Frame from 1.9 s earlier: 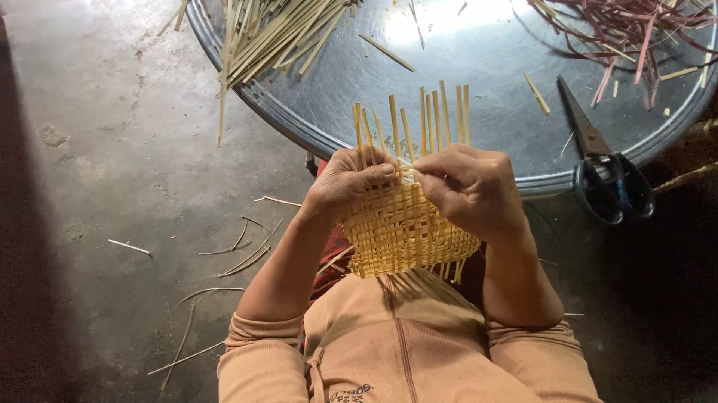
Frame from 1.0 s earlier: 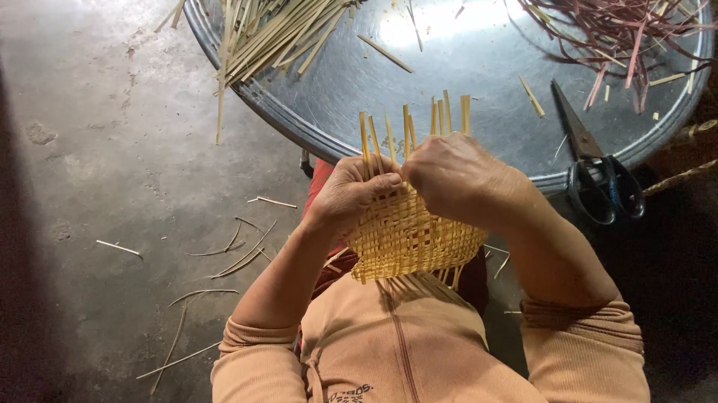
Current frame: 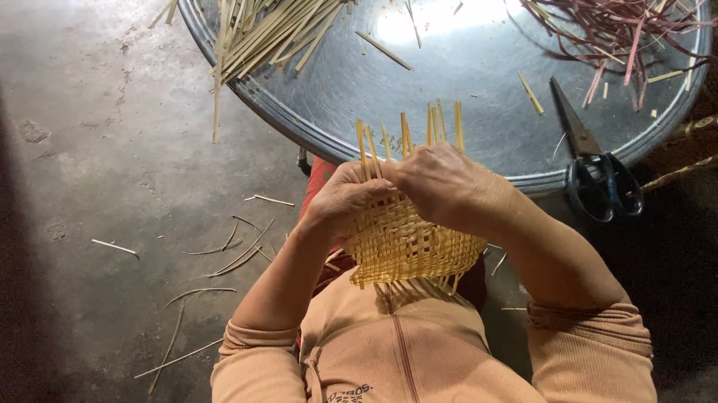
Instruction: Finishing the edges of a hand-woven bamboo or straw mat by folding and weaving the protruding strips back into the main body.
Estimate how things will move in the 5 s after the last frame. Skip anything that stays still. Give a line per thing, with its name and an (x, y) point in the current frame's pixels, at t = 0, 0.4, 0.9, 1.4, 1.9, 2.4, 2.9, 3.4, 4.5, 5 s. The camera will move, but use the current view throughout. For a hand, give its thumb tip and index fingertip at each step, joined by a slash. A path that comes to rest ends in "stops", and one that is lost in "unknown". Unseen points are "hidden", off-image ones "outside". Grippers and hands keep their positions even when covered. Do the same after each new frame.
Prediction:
left hand: (407, 184)/(409, 184) (358, 176)/(387, 172) (386, 176)/(400, 165) (395, 200)/(396, 189) (412, 201)/(410, 206) (395, 181)/(388, 160) (393, 181)/(376, 171) (382, 171)/(363, 161) (382, 163)/(364, 156) (384, 162)/(387, 160)
right hand: (419, 173)/(398, 181) (421, 179)/(389, 167) (410, 197)/(389, 173) (429, 202)/(423, 165) (433, 190)/(444, 155) (410, 187)/(410, 182) (405, 210)/(404, 208) (400, 213)/(403, 209) (400, 202)/(402, 203) (398, 192)/(405, 192)

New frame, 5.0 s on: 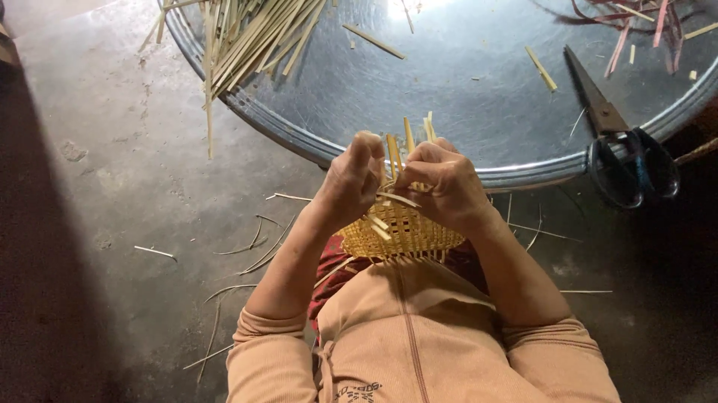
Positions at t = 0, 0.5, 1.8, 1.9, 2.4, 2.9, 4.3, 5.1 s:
woven straw mat: (405, 221) (399, 220) (438, 168) (439, 169) (439, 168) (445, 166) stops
left hand: (375, 162)/(376, 160) (368, 132)/(366, 124) (386, 92)/(372, 78) (371, 101)/(361, 54) (417, 129)/(399, 113) (417, 122)/(399, 121) (429, 138)/(403, 123) (421, 135)/(395, 102)
right hand: (391, 193)/(397, 193) (391, 176)/(405, 175) (448, 96)/(434, 77) (440, 101)/(431, 87) (442, 111)/(434, 110) (436, 112)/(428, 112) (462, 108)/(447, 110) (460, 104)/(434, 99)

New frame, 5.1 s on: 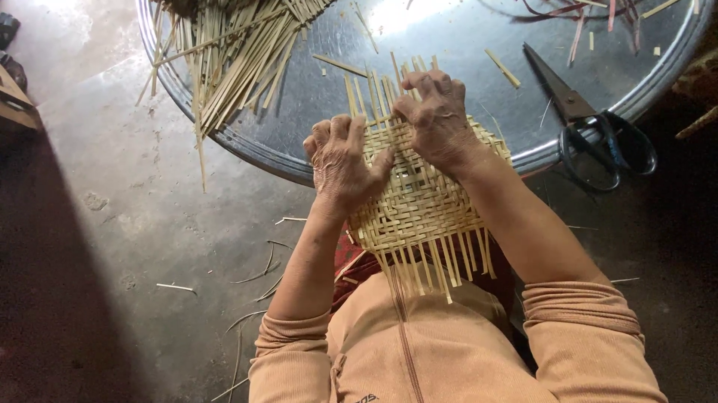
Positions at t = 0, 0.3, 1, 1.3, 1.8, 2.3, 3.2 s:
left hand: (392, 152)/(364, 125) (393, 150)/(371, 137) (389, 152)/(370, 147) (384, 150)/(371, 146) (381, 136)/(386, 140) (379, 117)/(381, 120) (378, 112)/(384, 112)
right hand: (427, 118)/(402, 116) (415, 124)/(394, 119) (434, 117)/(410, 114) (427, 120)/(410, 114) (440, 111)/(416, 104) (436, 110)/(414, 106) (382, 70)/(374, 60)

